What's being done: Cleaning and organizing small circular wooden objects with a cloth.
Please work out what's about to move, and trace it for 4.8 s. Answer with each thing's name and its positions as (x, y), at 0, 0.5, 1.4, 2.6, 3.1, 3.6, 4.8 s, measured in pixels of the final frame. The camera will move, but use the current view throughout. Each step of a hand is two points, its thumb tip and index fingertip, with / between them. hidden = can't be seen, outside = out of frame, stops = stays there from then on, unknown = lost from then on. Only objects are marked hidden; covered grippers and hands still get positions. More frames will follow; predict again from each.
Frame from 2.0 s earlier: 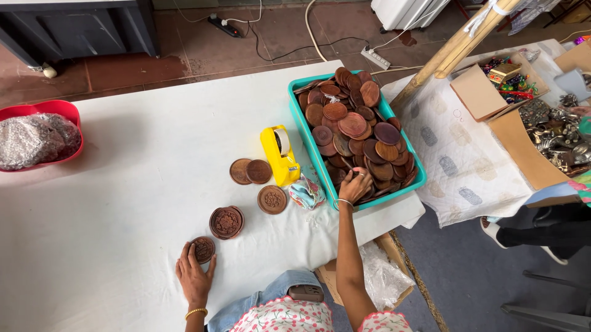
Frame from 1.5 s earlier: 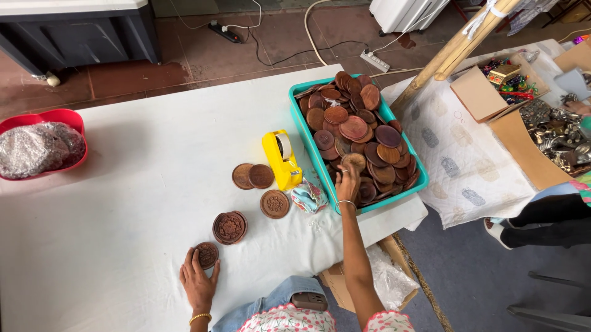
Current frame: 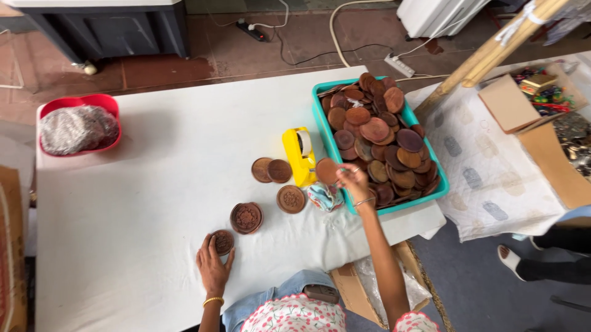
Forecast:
dark carved wooden coaster: (221, 243) (219, 244) (250, 211) (249, 218) stops
plain reddish wooden coaster: (328, 171) (254, 218) (315, 208) hidden hidden hidden hidden
left hand: (234, 248)/(212, 235) (232, 250)/(211, 238) (277, 236)/(258, 216) (249, 246)/(237, 234) stops
right hand: (338, 173)/(339, 167) (264, 215)/(265, 209) (316, 209)/(319, 202) (362, 142)/(364, 130) (377, 149)/(385, 142) (346, 156)/(352, 139) (354, 185)/(360, 166)

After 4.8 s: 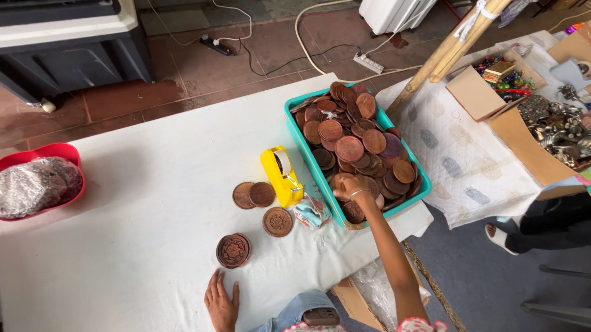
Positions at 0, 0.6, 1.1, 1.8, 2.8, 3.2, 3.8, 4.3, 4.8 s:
round wooden coaster holder: (234, 251) (234, 251) (234, 251) (234, 251) (234, 250) (234, 248) (226, 274) (224, 276) (193, 276)
brown carved wooden coaster: hidden hidden (283, 215) (236, 246) (235, 248) (232, 248) (234, 262) (241, 252) (241, 255)
left hand: (236, 283)/(221, 273) (236, 283)/(221, 274) (236, 282)/(221, 272) (235, 282)/(221, 273) (237, 281)/(223, 271) (237, 281)/(223, 272) (251, 284)/(203, 269) (247, 284)/(205, 262) (214, 273)/(167, 271)
right hand: (338, 197)/(340, 176) (340, 161)/(346, 165) (294, 212)/(298, 215) (244, 244)/(253, 243) (239, 271)/(245, 226) (243, 266)/(227, 228) (234, 286)/(221, 252) (243, 271)/(223, 248) (242, 278)/(241, 236)

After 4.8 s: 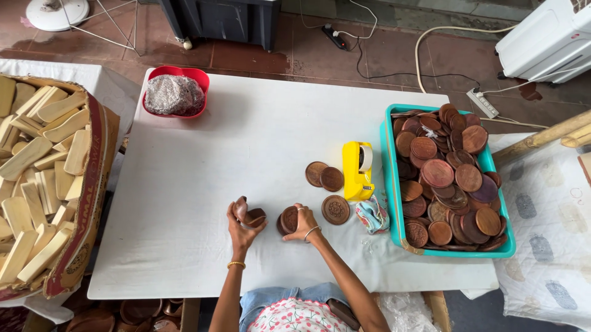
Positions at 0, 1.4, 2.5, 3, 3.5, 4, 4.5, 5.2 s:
patterned cleaning cloth: (372, 216) (365, 207) (309, 215) (269, 221) (276, 223) (276, 213) (289, 210) (272, 222)
round wooden coaster holder: (249, 216) (235, 210) stops
brown carved wooden coaster: (291, 219) (286, 166) stops
dark round wooden coaster: hidden (288, 224) (265, 212) (274, 231) (279, 228) (283, 226) (287, 223) hidden
left hand: (267, 221)/(233, 200) (298, 235)/(282, 209) (253, 208)/(269, 203) (270, 210)/(288, 208) (274, 208)/(291, 210) (276, 209)/(297, 207) (278, 211)/(296, 208) (265, 205)/(282, 201)
right hand: (284, 239)/(297, 204) (362, 212)/(371, 204) (302, 206)/(306, 200) (267, 240)/(272, 214) (277, 223)/(285, 216) (279, 206)/(274, 197) (292, 203)/(287, 192) (273, 234)/(266, 216)

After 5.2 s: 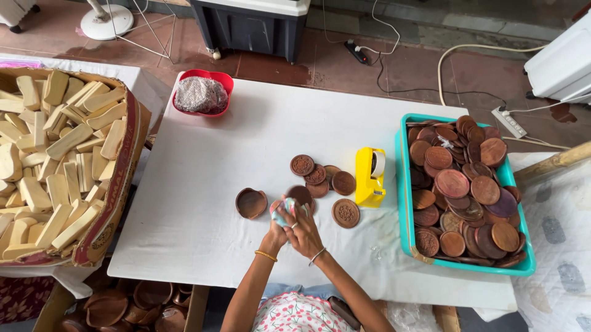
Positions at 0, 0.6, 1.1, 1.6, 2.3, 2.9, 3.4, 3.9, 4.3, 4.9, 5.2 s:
patterned cleaning cloth: (284, 212) (295, 218) (293, 213) (322, 203) (321, 207) (314, 210) (312, 204) (318, 205) (294, 205) (312, 206) (289, 217)
dark round wooden coaster: hidden hidden hidden (307, 209) (318, 217) (311, 218) (304, 216) (314, 208) (308, 210) (300, 213) hidden
left hand: (280, 200)/(296, 198) (289, 205)/(307, 208) (293, 205)/(308, 206) (310, 214)/(314, 211) (316, 227)/(325, 210) (310, 226)/(316, 213) (306, 221)/(308, 215) (318, 214)/(317, 205) (306, 217)/(306, 214) (305, 217)/(301, 205) (305, 222)/(305, 215)
right hand: (285, 225)/(280, 207) (294, 217)/(296, 200) (292, 219)/(289, 204) (321, 198)/(323, 184) (339, 197)/(323, 200) (329, 202)/(314, 204) (319, 209)/(315, 203) (334, 196)/(319, 195) (300, 211)/(299, 203) (322, 204)/(319, 199) (295, 217)/(294, 209)

